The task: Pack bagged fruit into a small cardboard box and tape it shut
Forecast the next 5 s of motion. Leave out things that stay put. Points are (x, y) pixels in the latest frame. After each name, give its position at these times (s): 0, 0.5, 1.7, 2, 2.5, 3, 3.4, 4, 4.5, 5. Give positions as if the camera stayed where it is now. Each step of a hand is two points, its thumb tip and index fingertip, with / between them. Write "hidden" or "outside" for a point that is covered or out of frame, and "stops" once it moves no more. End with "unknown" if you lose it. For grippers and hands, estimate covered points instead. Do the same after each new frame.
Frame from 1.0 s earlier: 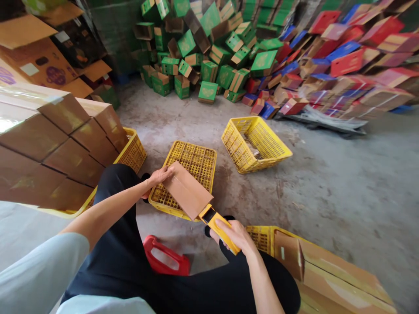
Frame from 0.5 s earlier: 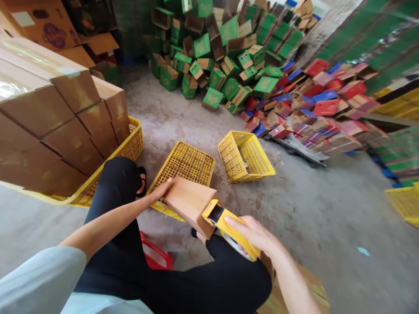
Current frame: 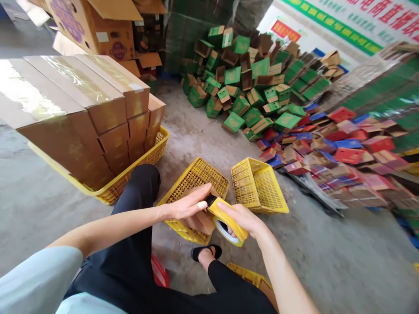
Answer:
small brown cardboard box: (198, 214) (205, 216) (209, 212) (210, 214) (207, 207) (209, 208) (211, 209) stops
yellow tape dispenser: (226, 219) (232, 228) (245, 241) (242, 238) (236, 227) (238, 230) (241, 235) (240, 244) (238, 244) (241, 250)
left hand: (204, 203)/(211, 184) (197, 230)/(213, 206) (196, 223)/(207, 211) (196, 236)/(215, 218) (192, 228)/(208, 212) (193, 229)/(208, 210) (204, 244)/(222, 217) (200, 235)/(220, 215) (204, 240)/(224, 226) (200, 237)/(219, 223)
right hand: (218, 202)/(223, 221) (227, 215)/(232, 235) (242, 230)/(241, 245) (238, 228)/(242, 243) (232, 220)/(236, 234) (235, 222)/(238, 234) (237, 226)/(240, 240) (244, 237)/(236, 246) (243, 241)/(232, 245) (246, 248)/(236, 253)

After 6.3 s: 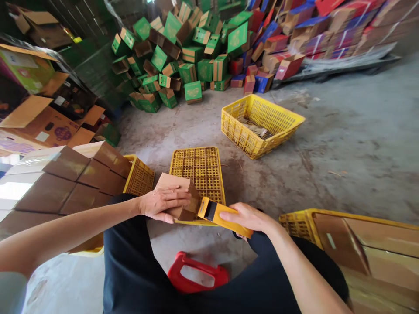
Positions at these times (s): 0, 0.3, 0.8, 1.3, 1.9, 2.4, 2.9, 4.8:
small brown cardboard box: (177, 196) (173, 198) (180, 203) (190, 220) (182, 223) (186, 220) (185, 215) (190, 209)
yellow tape dispenser: (225, 217) (214, 211) (217, 220) (194, 215) (187, 214) (193, 219) (190, 212) (208, 224)
left hand: (172, 223)/(190, 200) (157, 175)/(161, 169) (155, 181)/(176, 196) (158, 189)/(171, 190) (174, 228)/(173, 197) (177, 231)/(177, 198) (175, 214)/(180, 188) (186, 227)/(190, 197)
right hand: (221, 213)/(228, 222) (206, 208)/(214, 214) (206, 218)/(222, 226) (185, 208)/(193, 218) (177, 207)/(187, 218) (184, 211)/(196, 223) (182, 203)/(191, 213) (200, 216)/(208, 227)

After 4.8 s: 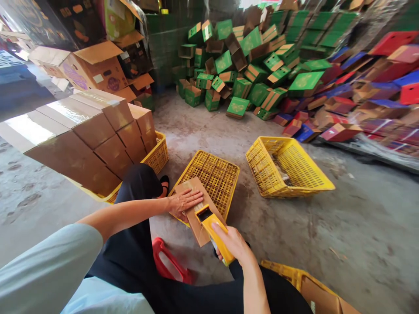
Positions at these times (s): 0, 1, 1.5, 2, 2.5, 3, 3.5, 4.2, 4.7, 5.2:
small brown cardboard box: (199, 209) (198, 209) (199, 211) (201, 210) (202, 210) (201, 208) (202, 197) stops
yellow tape dispenser: (215, 233) (214, 233) (216, 237) (219, 240) (222, 244) (228, 252) (222, 236) (227, 246) (231, 254) (229, 253)
left hand: (189, 223)/(203, 200) (192, 228)/(206, 207) (194, 228)/(207, 208) (194, 226)/(208, 210) (195, 229)/(211, 216) (195, 224)/(210, 214) (197, 227)/(214, 212) (199, 233)/(216, 216) (199, 232)/(216, 217) (200, 238)/(219, 224)

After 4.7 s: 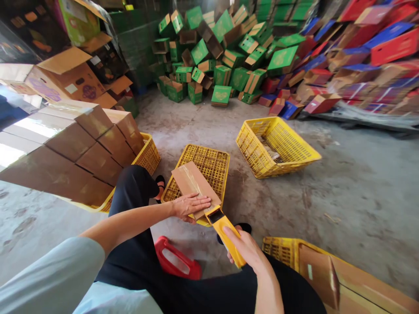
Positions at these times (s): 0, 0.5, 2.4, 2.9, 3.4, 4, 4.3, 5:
small brown cardboard box: (196, 190) (195, 189) hidden (201, 214) (164, 199) (184, 205) (187, 204) (192, 202)
yellow tape dispenser: (227, 235) (225, 234) (228, 238) (220, 221) (193, 196) (207, 223) (214, 228) (229, 245)
right hand: (221, 225)/(224, 235) (223, 226)/(225, 237) (222, 226)/(229, 240) (210, 212)/(227, 228) (185, 183)/(197, 202) (199, 209)/(209, 229) (207, 215)/(215, 233) (224, 232)/(227, 246)

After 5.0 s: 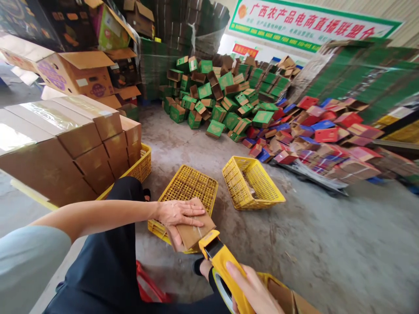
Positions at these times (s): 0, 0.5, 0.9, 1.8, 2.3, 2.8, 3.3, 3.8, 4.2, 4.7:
small brown cardboard box: (192, 224) (193, 229) (195, 225) (197, 233) (195, 219) (195, 220) (194, 227) (191, 218) (197, 223) (202, 229)
yellow tape dispenser: (225, 270) (220, 277) (220, 273) (223, 280) (217, 259) (226, 272) (215, 274) (210, 249) (218, 257) hidden
left hand: (181, 245)/(203, 223) (183, 254)/(207, 236) (184, 254)/(208, 237) (188, 260)/(212, 247) (185, 246)/(206, 239) (184, 245)/(204, 236) (184, 255)/(205, 248) (183, 239)/(196, 229) (191, 248)/(200, 240) (201, 240)/(201, 240)
right hand: (224, 257)/(219, 271) (220, 262)/(216, 274) (224, 262)/(217, 274) (226, 267)/(217, 279) (220, 250)/(213, 260) (234, 271)/(223, 277) (218, 268)/(213, 275) (215, 247)/(207, 253) (220, 252)/(215, 260) unknown

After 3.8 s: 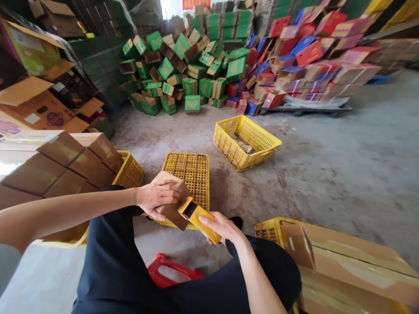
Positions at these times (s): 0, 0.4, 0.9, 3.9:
small brown cardboard box: (170, 200) (179, 201) (186, 204) (160, 204)
yellow tape dispenser: (200, 220) (211, 223) hidden hidden
left hand: (167, 222)/(180, 207) (176, 227)/(188, 216) (184, 215)/(190, 215) (146, 176)/(152, 185)
right hand: (202, 216)/(201, 225) (208, 219)/(211, 227) unknown

